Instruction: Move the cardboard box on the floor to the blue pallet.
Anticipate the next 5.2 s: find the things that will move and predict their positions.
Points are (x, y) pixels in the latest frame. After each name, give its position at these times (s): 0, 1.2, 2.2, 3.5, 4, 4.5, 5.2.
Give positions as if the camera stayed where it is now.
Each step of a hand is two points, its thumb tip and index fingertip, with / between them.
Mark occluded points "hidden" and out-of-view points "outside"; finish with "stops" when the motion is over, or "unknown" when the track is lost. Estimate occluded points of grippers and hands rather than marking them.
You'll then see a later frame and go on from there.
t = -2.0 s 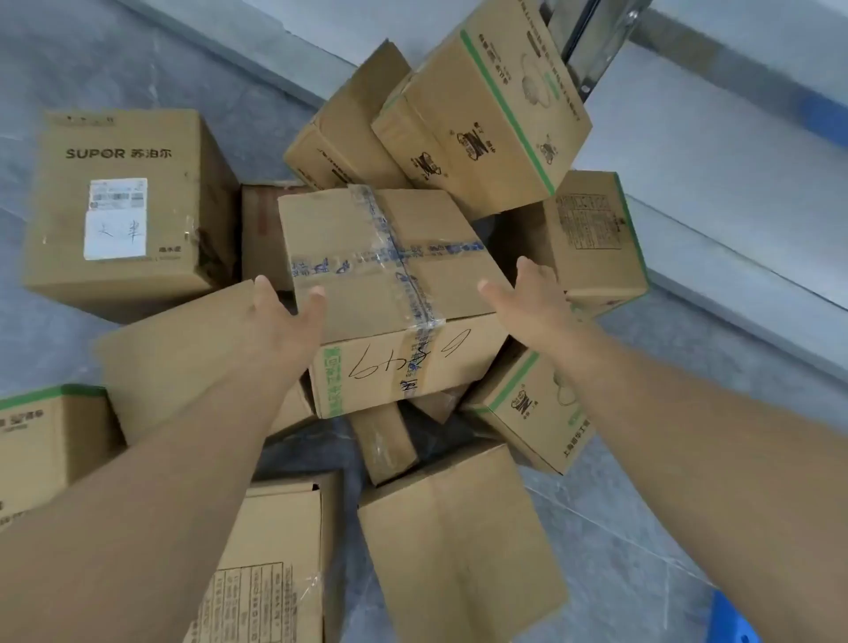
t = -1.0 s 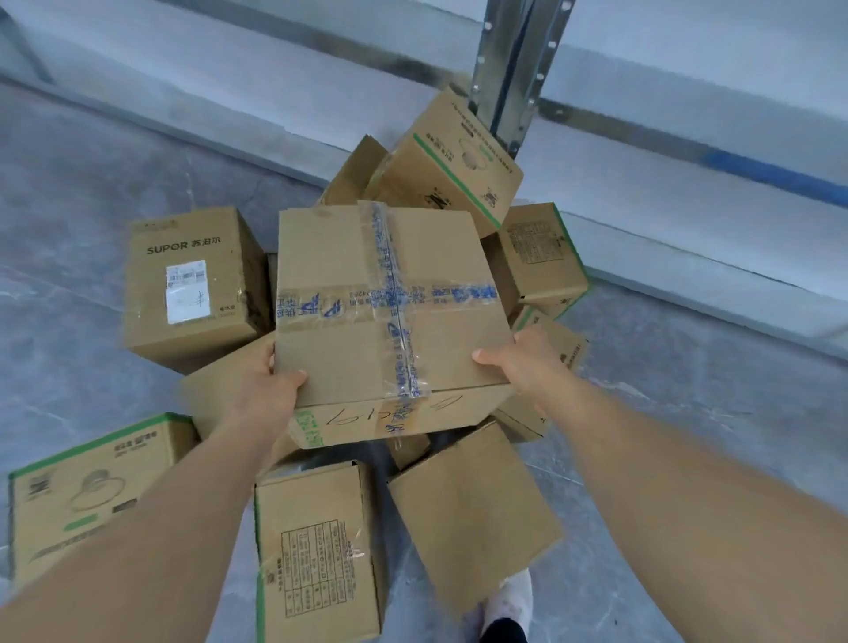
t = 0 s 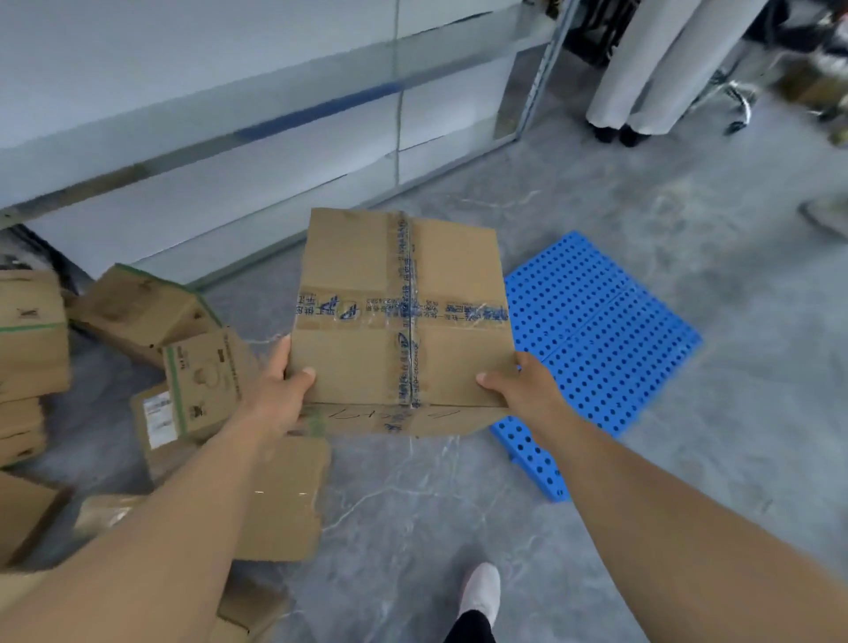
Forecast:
cardboard box with crossed blue-printed tape: (404, 318) (548, 310) (501, 329) (500, 329) (501, 329) (499, 319) (499, 319)
left hand: (307, 366)/(300, 331) (486, 287)/(487, 274) (448, 311)/(449, 301) (449, 311)/(452, 304) (451, 311)/(448, 300) (460, 297)/(444, 277) (411, 329)/(384, 318)
right hand: (476, 372)/(499, 357) (572, 354)/(594, 364) (509, 364)/(526, 372) (511, 366)/(524, 375) (509, 366)/(525, 376) (514, 341)/(546, 334) (475, 318)/(500, 299)

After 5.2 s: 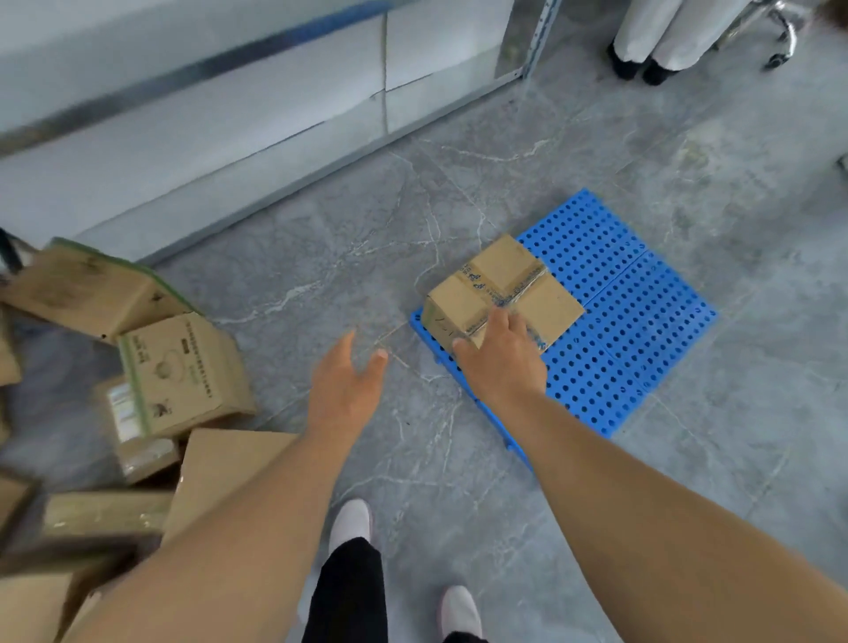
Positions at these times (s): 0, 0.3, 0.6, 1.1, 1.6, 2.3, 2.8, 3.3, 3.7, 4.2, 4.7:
left hand: (379, 347)/(348, 329) (291, 479)/(238, 451) outside outside outside outside outside outside outside outside outside
right hand: (460, 333)/(491, 304) (414, 424)/(442, 370) outside/(269, 567) outside outside outside outside outside/(78, 626) (79, 642)/(99, 590) outside outside

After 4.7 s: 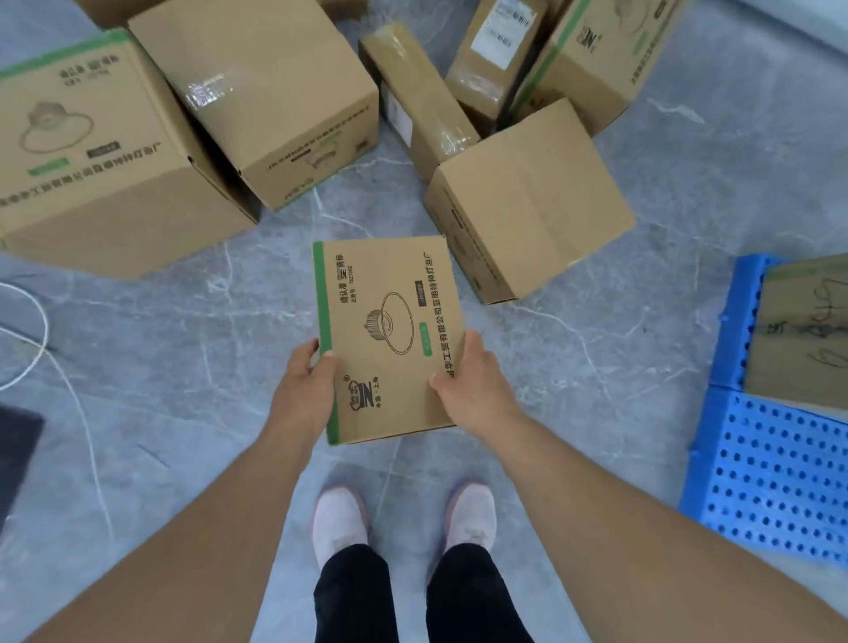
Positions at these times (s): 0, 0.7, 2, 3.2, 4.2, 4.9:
cardboard box with green stripe and black logos: (390, 338) (456, 385) (617, 501) outside outside outside
left hand: (331, 353)/(329, 338) (464, 400)/(411, 341) (563, 514)/(557, 460) outside (838, 507)/(813, 464) (833, 505)/(810, 462)
right hand: (438, 372)/(451, 345) (542, 380)/(534, 385) (734, 552)/(725, 515) outside outside outside

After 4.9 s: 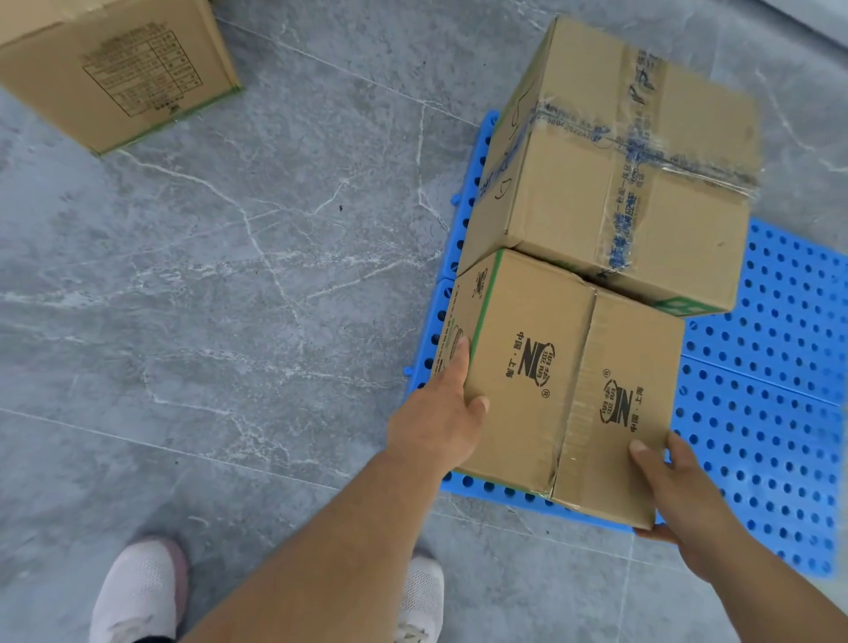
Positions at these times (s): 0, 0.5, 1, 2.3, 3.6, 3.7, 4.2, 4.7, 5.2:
cardboard box with green stripe and black logos: (563, 387) (559, 378) (511, 397) stops
plain-topped cardboard box with clear tape: (119, 64) (119, 64) (119, 64) (119, 64) (119, 64) (119, 64) (119, 64) (119, 64) (105, 38)
left hand: (483, 390)/(461, 330) (484, 391)/(465, 328) (479, 390)/(417, 325) unknown
right hand: (632, 440)/(651, 425) (640, 430)/(666, 412) (643, 421)/(696, 404) unknown

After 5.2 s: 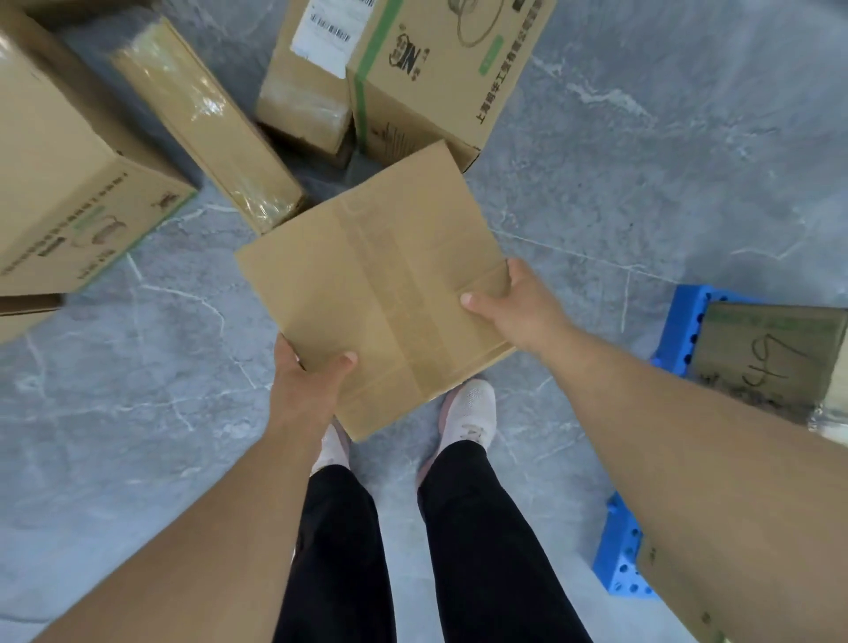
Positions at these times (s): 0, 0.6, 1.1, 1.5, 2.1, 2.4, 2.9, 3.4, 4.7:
plain-topped cardboard box with clear tape: (380, 289) (532, 410) outside hidden hidden hidden hidden outside outside
left hand: (352, 351)/(302, 322) (410, 525)/(365, 412) unknown
right hand: (460, 293)/(487, 277) (809, 576)/(797, 511) unknown

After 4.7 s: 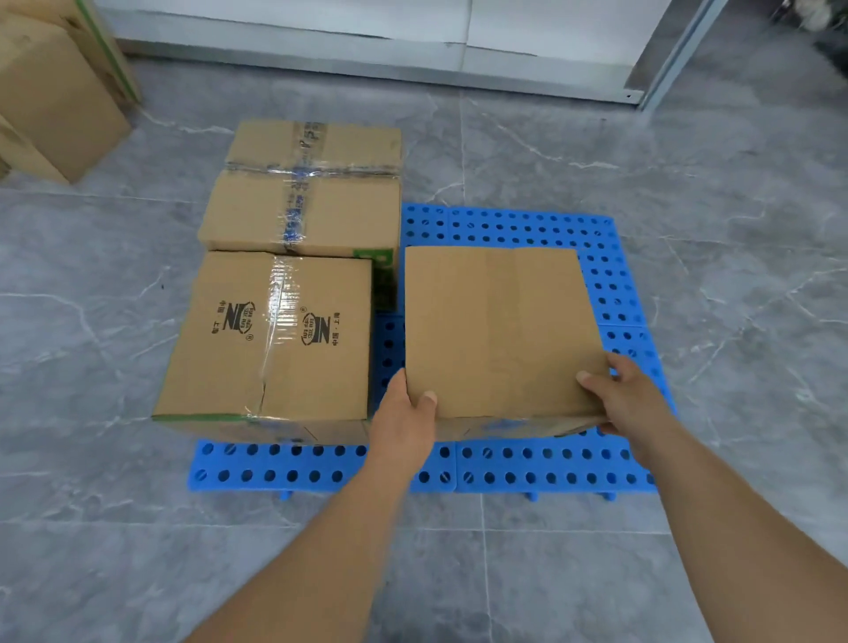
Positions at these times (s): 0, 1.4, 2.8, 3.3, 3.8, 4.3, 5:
plain-topped cardboard box with clear tape: (504, 339) (481, 355) (472, 356) (481, 350) (481, 361) (475, 361) (474, 358)
left hand: (427, 386)/(412, 361) (391, 373)/(393, 362) (170, 343)/(150, 312) (393, 362)/(390, 330) (402, 371)/(393, 356) (405, 426)/(390, 341) (399, 418)/(388, 345)
right hand: (582, 369)/(598, 350) (553, 375)/(558, 354) (404, 309)/(412, 284) (535, 349)/(564, 329) (554, 353)/(563, 326) (554, 347)/(571, 335) (546, 349)/(551, 349)

